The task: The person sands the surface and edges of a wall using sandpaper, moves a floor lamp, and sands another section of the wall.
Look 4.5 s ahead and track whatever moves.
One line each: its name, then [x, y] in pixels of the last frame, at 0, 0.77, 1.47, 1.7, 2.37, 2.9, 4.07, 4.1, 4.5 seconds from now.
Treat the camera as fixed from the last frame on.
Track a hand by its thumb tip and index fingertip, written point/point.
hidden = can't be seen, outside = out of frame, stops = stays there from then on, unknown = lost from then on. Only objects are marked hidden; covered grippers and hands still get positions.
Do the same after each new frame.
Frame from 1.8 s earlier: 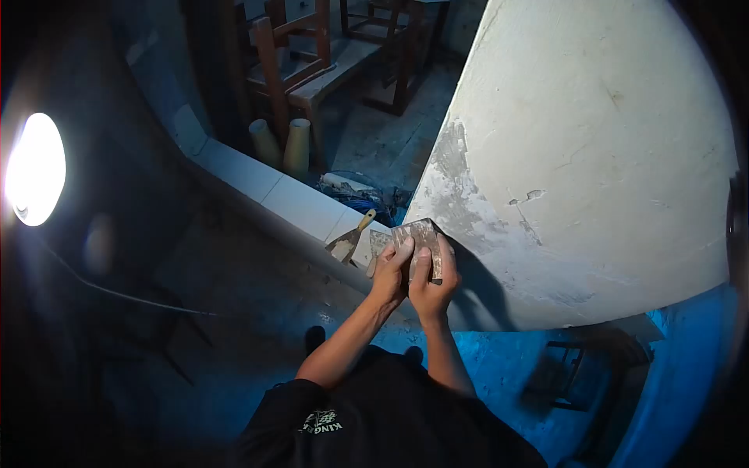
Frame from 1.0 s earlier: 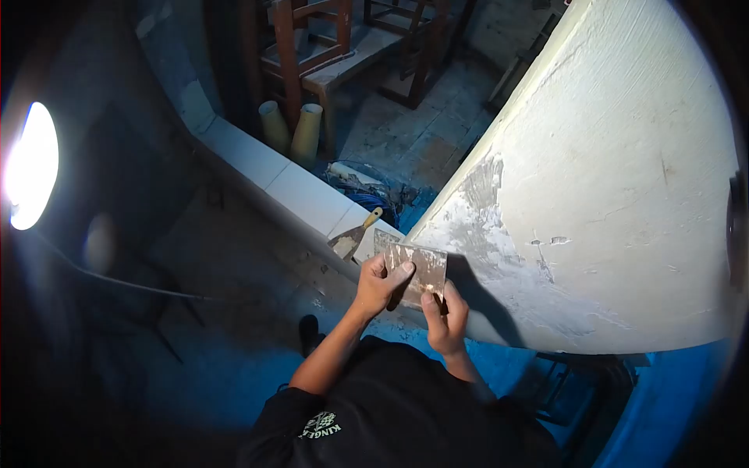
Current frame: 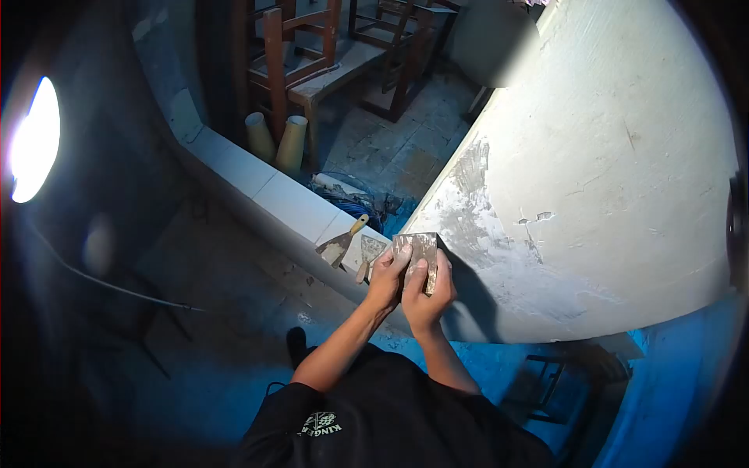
square sheet of brown sandpaper: [417, 255] [415, 254] [423, 250] [420, 244] [415, 252] [399, 223] [425, 250] [428, 249] [426, 272]
left hand: [405, 246]/[416, 245] [401, 242]/[415, 246] [411, 245]/[429, 248] [408, 246]/[431, 250] [401, 237]/[409, 242] [387, 215]/[400, 220] [413, 245]/[432, 253] [415, 245]/[436, 254] [402, 262]/[425, 268]
right hand: [425, 262]/[437, 248] [425, 262]/[434, 244] [431, 254]/[436, 234] [427, 259]/[434, 238] [422, 258]/[435, 242] [409, 229]/[411, 221] [432, 260]/[439, 243] [433, 259]/[440, 242] [425, 286]/[424, 273]

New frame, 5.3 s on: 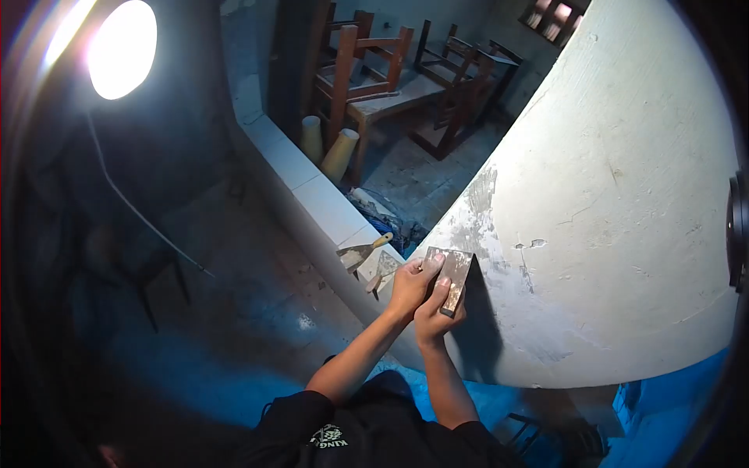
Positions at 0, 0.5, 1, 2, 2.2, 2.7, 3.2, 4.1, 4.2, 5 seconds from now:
square sheet of brown sandpaper: [449, 273] [447, 262] [449, 263] [438, 255] [434, 242] [441, 261] [438, 269] [424, 257] [430, 273] [429, 271]
small black-handled scraper: [421, 300] hidden hidden [428, 313] [429, 315] [430, 319] [426, 315] [419, 310] [420, 324] hidden
left hand: [439, 256]/[445, 268] [434, 246]/[441, 257] [433, 250]/[446, 260] [421, 251]/[436, 258] [420, 242]/[436, 250] [427, 256]/[442, 274] [426, 264]/[436, 282] [413, 255]/[427, 270] [417, 265]/[431, 280] [419, 265]/[429, 281]
right hand: [448, 280]/[448, 271] [443, 266]/[446, 258] [446, 270]/[445, 264] [437, 264]/[436, 266] [433, 253]/[434, 254] [441, 267]/[441, 272] [439, 279]/[438, 280] [424, 266]/[424, 267] [430, 279]/[428, 278] [431, 282]/[430, 284]

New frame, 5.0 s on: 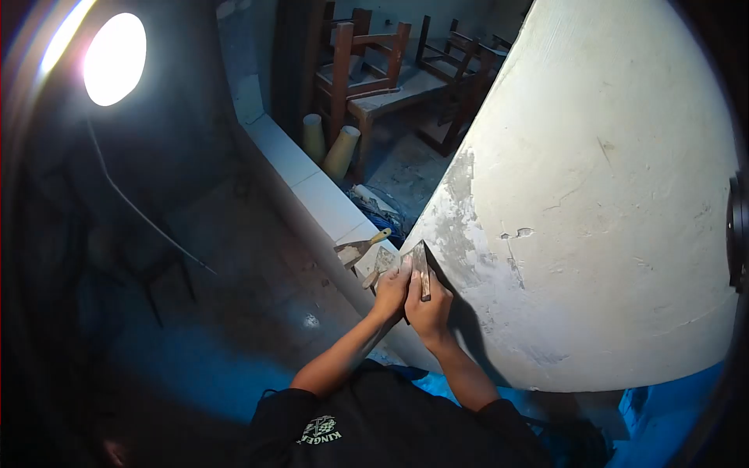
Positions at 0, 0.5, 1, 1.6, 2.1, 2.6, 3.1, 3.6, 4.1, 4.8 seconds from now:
left hand: [407, 259]/[419, 276] [403, 253]/[417, 268] [405, 255]/[418, 269] [406, 254]/[419, 270] [406, 253]/[422, 268] [404, 249]/[418, 260] [407, 251]/[421, 262] [406, 245]/[423, 253] [408, 244]/[423, 260] [411, 246]/[422, 262]
right hand: [417, 276]/[416, 278] [414, 269]/[415, 265] [414, 271]/[414, 273] [414, 270]/[416, 266] [416, 268]/[417, 270] [413, 261]/[415, 265] stops

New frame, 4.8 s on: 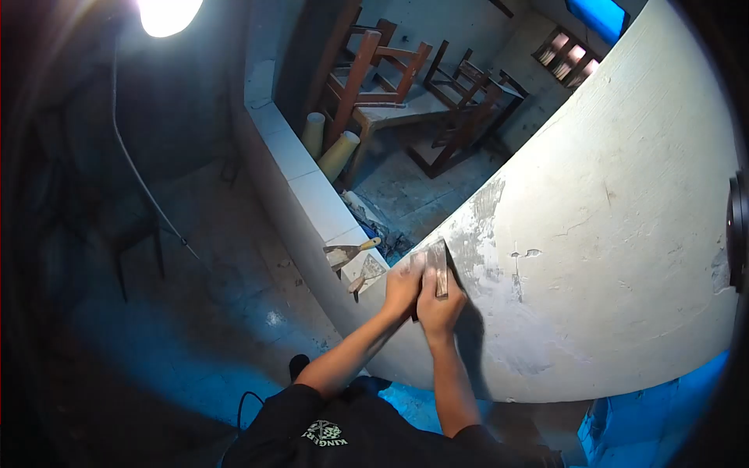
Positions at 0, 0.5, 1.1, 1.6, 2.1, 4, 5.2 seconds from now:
square sheet of brown sandpaper: [433, 263] [430, 253] [441, 290] [467, 252] [473, 221] [384, 265] [385, 416]
small black-handled scraper: [414, 315] [412, 306] [421, 304] [430, 301] [434, 276] [356, 306] [234, 309]
left hand: [421, 254]/[426, 272] [418, 251]/[424, 260] [437, 277]/[432, 280] [464, 241]/[457, 243] [471, 213]/[461, 221] [382, 273]/[376, 284] [218, 300]/[229, 300]
right hand: [433, 268]/[432, 270] [430, 264]/[430, 268] [448, 296]/[447, 290] [476, 259]/[472, 256] [482, 231]/[473, 231] [379, 271]/[382, 273] [371, 413]/[385, 409]

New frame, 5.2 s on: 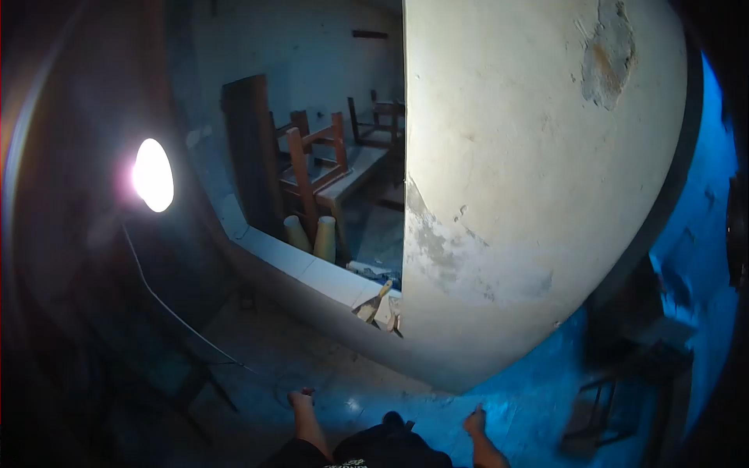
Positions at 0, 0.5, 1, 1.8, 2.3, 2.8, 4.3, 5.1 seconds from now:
square sheet of brown sandpaper: [480, 412] [464, 389] [439, 353] [427, 296] [401, 244] [394, 189] [369, 282] [410, 222]
small black-handled scraper: [308, 393] [363, 394] [351, 282] [383, 200] [377, 234] [355, 220] [338, 267] hidden
left hand: [291, 392]/[300, 389] [361, 371]/[359, 374] [361, 278]/[364, 278] [389, 200]/[390, 202] [381, 235]/[383, 233] [360, 223]/[364, 221] [340, 268]/[342, 275] [416, 217]/[418, 227]
right hand: [466, 416]/[476, 406] outside [436, 353]/[447, 349] [420, 297]/[438, 299] [380, 247]/[396, 254] [386, 189]/[399, 193] [371, 286]/[376, 290] [395, 220]/[407, 224]

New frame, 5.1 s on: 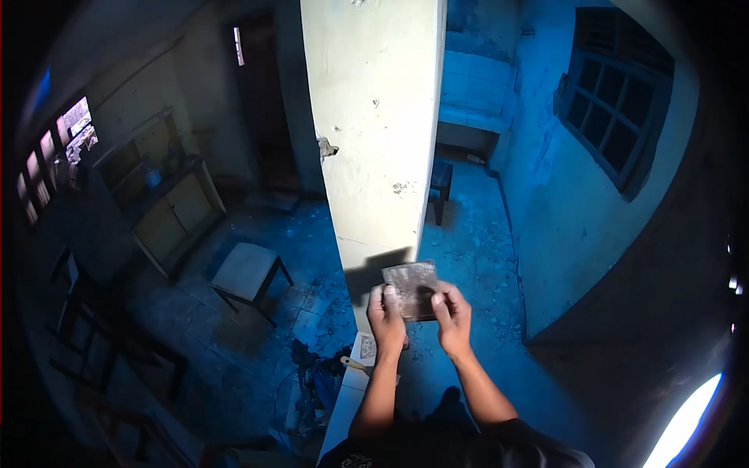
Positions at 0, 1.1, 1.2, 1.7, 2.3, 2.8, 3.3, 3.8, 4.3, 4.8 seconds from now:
square sheet of brown sandpaper: [412, 290] [443, 205] [445, 221] [442, 203] [424, 251] [434, 231] [435, 209] [437, 228] [437, 233] [447, 224]
small black-handled scraper: hidden [430, 338] [430, 334] [412, 338] [386, 327] [390, 197] [400, 204] [399, 201] stops
left hand: [391, 288]/[399, 289] [437, 335]/[436, 323] [432, 333]/[434, 324] [415, 333]/[410, 320] [385, 320]/[383, 309] [395, 179]/[384, 174] [399, 178]/[388, 179] [405, 173]/[394, 175] stops
right hand: [432, 298]/[429, 287] [453, 208]/[450, 206] [455, 217]/[452, 213] [451, 204]/[448, 204] [426, 271]/[427, 223] [438, 247]/[436, 200] [435, 238]/[435, 189] [439, 248]/[434, 203] [437, 238]/[437, 202] [440, 231]/[439, 199]

